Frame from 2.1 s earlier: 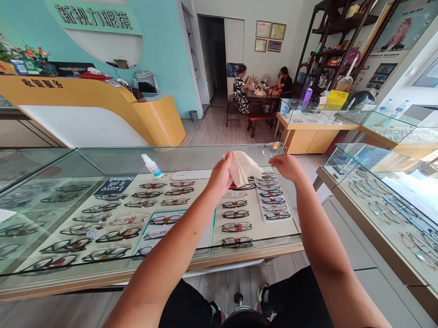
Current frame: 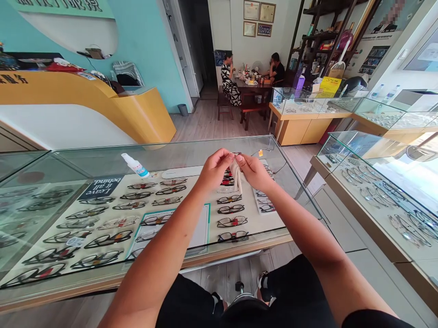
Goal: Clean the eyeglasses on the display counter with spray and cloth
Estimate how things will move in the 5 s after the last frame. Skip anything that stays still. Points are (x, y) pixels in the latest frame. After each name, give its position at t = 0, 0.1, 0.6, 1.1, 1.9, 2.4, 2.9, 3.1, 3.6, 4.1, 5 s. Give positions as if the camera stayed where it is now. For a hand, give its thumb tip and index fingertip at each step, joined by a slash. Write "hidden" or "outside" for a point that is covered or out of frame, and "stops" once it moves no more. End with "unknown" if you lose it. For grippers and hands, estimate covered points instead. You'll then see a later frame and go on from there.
beige cleaning cloth: (235, 175) (231, 173) (184, 173) (169, 175) stops
thin-framed eyeglasses with orange tag: (248, 159) (246, 159) (260, 156) (250, 142) (239, 146) (215, 76) (210, 82) (211, 86) (212, 84) (216, 89) (221, 93)
left hand: (239, 154)/(231, 164) (232, 149)/(224, 160) (184, 161)/(178, 157) (219, 151)/(211, 135) (233, 154)/(215, 136) (205, 95)/(148, 48) (205, 103)/(144, 47) (206, 102)/(154, 54) (208, 104)/(146, 55) (208, 102)/(169, 72) (217, 108)/(170, 74)
right hand: (234, 156)/(237, 170) (234, 157)/(238, 167) (261, 166)/(262, 169) (256, 146)/(257, 153) (265, 145)/(264, 133) (241, 101)/(260, 45) (240, 104)/(249, 63) (241, 108)/(245, 69) (241, 105)/(252, 68) (244, 104)/(253, 78) (243, 107)/(249, 86)

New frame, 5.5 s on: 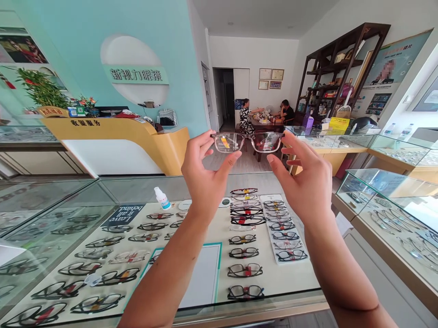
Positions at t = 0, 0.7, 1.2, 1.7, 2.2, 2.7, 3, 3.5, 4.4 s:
thin-framed eyeglasses with orange tag: (248, 141) (245, 142) (248, 144) (245, 142) (238, 141) (249, 145) stops
left hand: (241, 153)/(214, 132) (238, 153)/(213, 132) (244, 157)/(213, 133) (242, 159)/(209, 129) (231, 159)/(204, 129) (240, 157)/(211, 135) (244, 160)/(209, 137) (245, 159)/(212, 133) (245, 160)/(211, 129)
right hand: (273, 157)/(277, 131) (273, 158)/(274, 132) (272, 152)/(273, 139) (273, 153)/(273, 138) (276, 154)/(270, 138) (289, 140)/(283, 134) (286, 139)/(277, 142) (286, 142)/(283, 144) (288, 148)/(286, 141)

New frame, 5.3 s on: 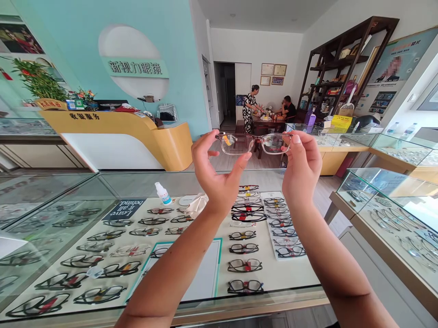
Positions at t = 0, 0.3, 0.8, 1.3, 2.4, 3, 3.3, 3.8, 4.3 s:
thin-framed eyeglasses with orange tag: (255, 143) (254, 142) (252, 144) (252, 144) (253, 157) (251, 156) (253, 155) (255, 157) (252, 197)
left hand: (249, 157)/(216, 133) (249, 156)/(217, 131) (251, 158)/(213, 133) (246, 157)/(219, 131) (254, 165)/(243, 133) (253, 169)/(241, 132) (250, 158)/(231, 128) (260, 163)/(256, 168) (250, 198)/(248, 198)
right hand: (294, 137)/(289, 136) (295, 139)/(292, 137) (293, 141)/(291, 139) (291, 143)/(287, 142) (263, 159)/(259, 161) (257, 160)/(253, 165) (259, 157)/(257, 161) (258, 167)/(251, 166) (280, 179)/(275, 179)

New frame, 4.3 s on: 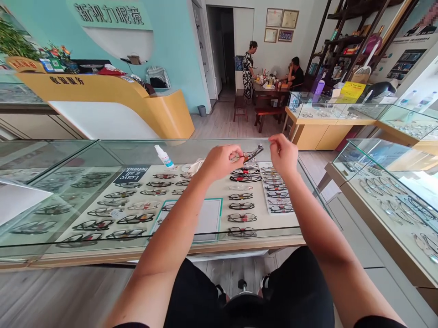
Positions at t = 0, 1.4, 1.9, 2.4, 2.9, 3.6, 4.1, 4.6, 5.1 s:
thin-framed eyeglasses with orange tag: (245, 156) (244, 190) stops
black eyeglasses with red tag: (245, 178) (249, 173) (245, 147) (246, 150) (246, 150) (252, 149) (240, 143) (230, 137) (242, 143)
left hand: (243, 159)/(242, 159) (249, 174)/(249, 174) (245, 149)/(241, 150) (246, 148)/(244, 151) (246, 152)/(244, 153) (252, 154)/(248, 156) (243, 145)/(239, 149) (234, 139)/(229, 144) (244, 147)/(240, 150)
right hand: (275, 142)/(269, 142) (269, 139)/(283, 155) (247, 152)/(249, 158) (249, 152)/(251, 158) (272, 141)/(270, 143) (254, 151)/(259, 149) (262, 153)/(266, 142) (258, 148)/(263, 147) (278, 137)/(276, 136)

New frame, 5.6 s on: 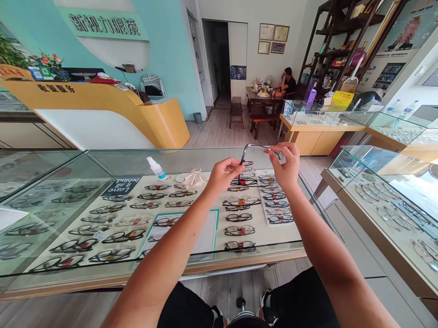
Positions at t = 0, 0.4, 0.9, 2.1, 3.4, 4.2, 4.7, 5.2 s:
black eyeglasses with red tag: (245, 156) (249, 159) (244, 157) (254, 161) (240, 164) (249, 160) (253, 157) (253, 157)
small white spray bottle: (157, 169) (157, 169) (157, 169) (156, 169) (226, 167) (233, 173) (165, 158) (162, 166)
left hand: (246, 166)/(242, 168) (251, 171)/(246, 172) (248, 166)/(244, 168) (168, 166)/(147, 161) (229, 154)/(232, 169) (241, 165)/(238, 176) (174, 159)/(171, 155) (173, 164)/(164, 159)
right hand: (271, 151)/(269, 150) (268, 153)/(265, 153) (258, 161)/(258, 159) (249, 168)/(247, 161) (243, 171)/(235, 175) (250, 162)/(241, 163) (254, 160)/(245, 160) (255, 158)/(245, 161)

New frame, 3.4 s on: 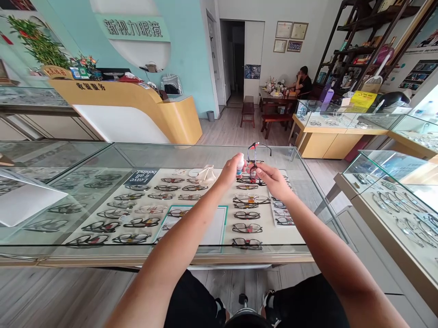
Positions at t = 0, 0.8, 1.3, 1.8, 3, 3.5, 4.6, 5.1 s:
beige cleaning cloth: (207, 174) (207, 174) (207, 174) (207, 174) (209, 176) (211, 163) (260, 175) (260, 172)
black eyeglasses with red tag: (253, 162) (262, 158) (266, 156) stops
small white spray bottle: (240, 164) (247, 170) (182, 152) (179, 159) stops
left hand: (242, 152)/(243, 166) (254, 163)/(249, 173) (189, 154)/(187, 150) (188, 159)/(180, 154) (210, 167)/(208, 168) (208, 147)/(208, 152) (262, 164)/(251, 169) (262, 165)/(258, 174)
right hand: (255, 168)/(247, 172) (263, 161)/(254, 161) (267, 158)/(258, 158) (268, 157)/(258, 159) (269, 157)/(260, 159) (270, 156)/(260, 160) (269, 156)/(260, 159) (265, 160)/(256, 160)

